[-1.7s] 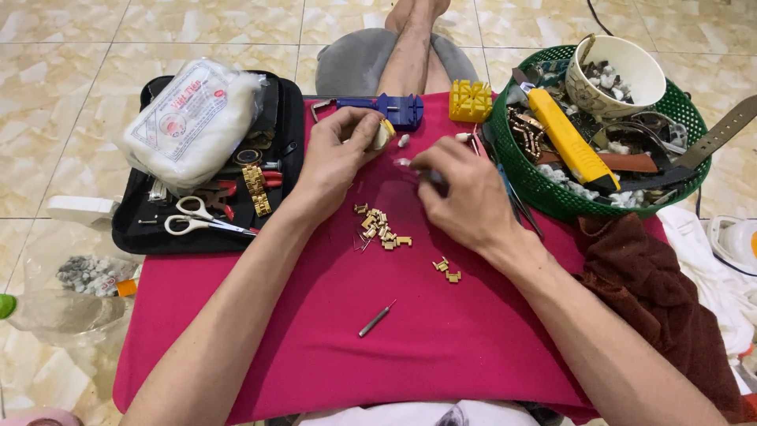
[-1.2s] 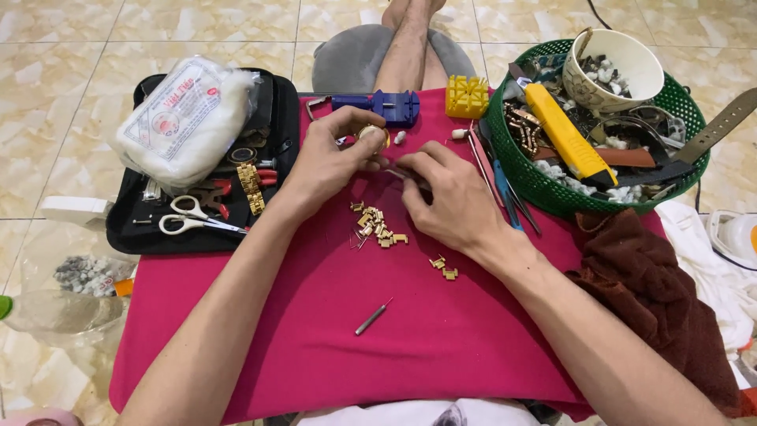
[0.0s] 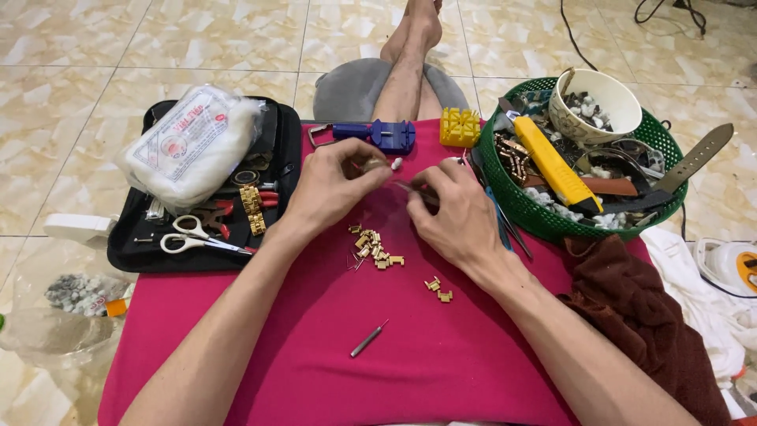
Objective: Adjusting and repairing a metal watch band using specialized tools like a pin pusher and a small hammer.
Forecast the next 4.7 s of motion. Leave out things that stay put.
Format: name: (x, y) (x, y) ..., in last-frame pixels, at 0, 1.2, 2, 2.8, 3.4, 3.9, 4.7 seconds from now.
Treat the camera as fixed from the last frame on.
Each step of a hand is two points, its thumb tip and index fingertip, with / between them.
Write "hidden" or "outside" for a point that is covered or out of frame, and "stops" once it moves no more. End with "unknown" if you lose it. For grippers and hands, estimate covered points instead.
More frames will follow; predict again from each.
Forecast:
gold watch case: (371, 168) (364, 156) (379, 172) (354, 153) (373, 181) hidden hidden
metal tweezers: (416, 192) (445, 199) stops
small gold band link: hidden hidden hidden hidden (387, 196) (398, 185) (385, 176)
left hand: (387, 172)/(386, 160) (362, 138)/(367, 143) (382, 156)/(388, 158) (351, 139)/(356, 140) (370, 176)/(374, 164) (396, 194)/(401, 180) (386, 183)/(393, 171)
right hand: (413, 192)/(415, 185) (374, 244)/(371, 237) (368, 229)/(359, 225) (380, 215)/(370, 207) (398, 199)/(393, 193) (404, 191)/(402, 183) (357, 276)/(356, 271)

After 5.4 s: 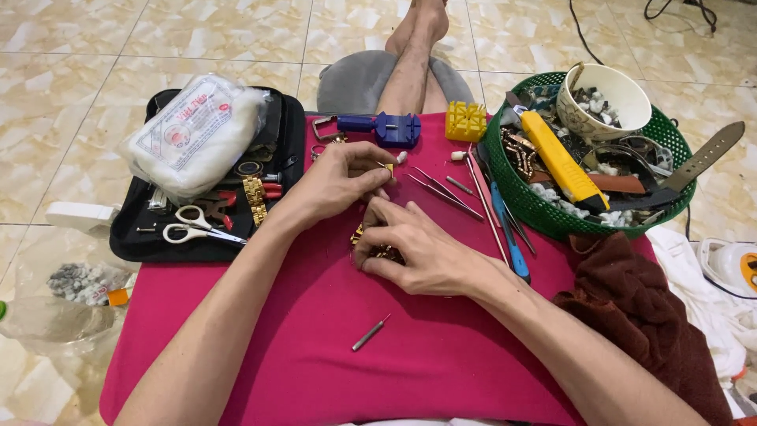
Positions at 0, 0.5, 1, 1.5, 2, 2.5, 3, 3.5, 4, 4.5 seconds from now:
left hand: (386, 176)/(398, 163) (388, 179)/(402, 166) (395, 175)/(395, 169) (392, 172)/(395, 165) (393, 177)/(394, 167) (393, 178)/(395, 169) (393, 182)/(396, 171) (396, 191)/(398, 177) (393, 194)/(399, 180) (396, 195)/(401, 184)
right hand: (360, 267)/(365, 266) (398, 188)/(385, 175) (409, 181)/(401, 169) (410, 178)/(413, 167) (414, 176)/(418, 165) (416, 173)/(420, 164) (417, 174)/(421, 166) (410, 178)/(412, 168) (408, 180)/(405, 169) (408, 181)/(406, 168)

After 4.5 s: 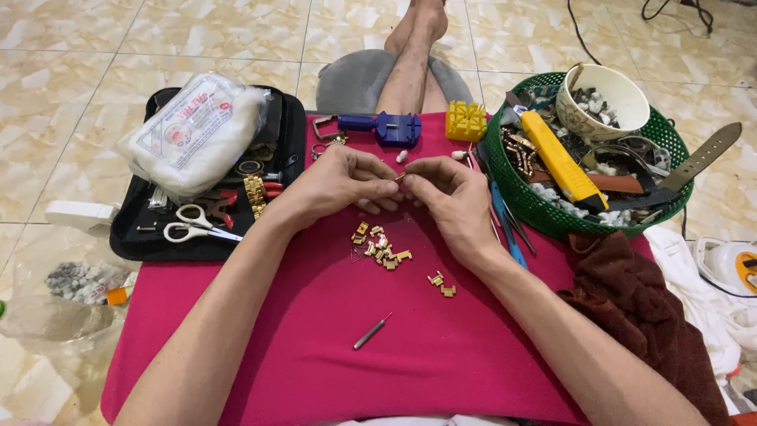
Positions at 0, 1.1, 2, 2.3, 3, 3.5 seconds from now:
gold watch case: hidden hidden (376, 174) (376, 171) (383, 155) (392, 165)
small gold band link: (399, 178) (404, 177) (408, 178) (408, 180) (413, 168) (411, 169)
thin metal pin: hidden (364, 175) (341, 153) hidden hidden hidden
left hand: (397, 194)/(401, 184) (401, 198)/(395, 183) (366, 158)/(367, 147) (375, 177)/(372, 155) (391, 151)/(396, 133) (403, 174)/(404, 144)
right hand: (408, 181)/(406, 168) (405, 182)/(401, 165) (414, 174)/(413, 163) (414, 174)/(413, 164) (418, 164)/(419, 154) (418, 167)/(417, 156)

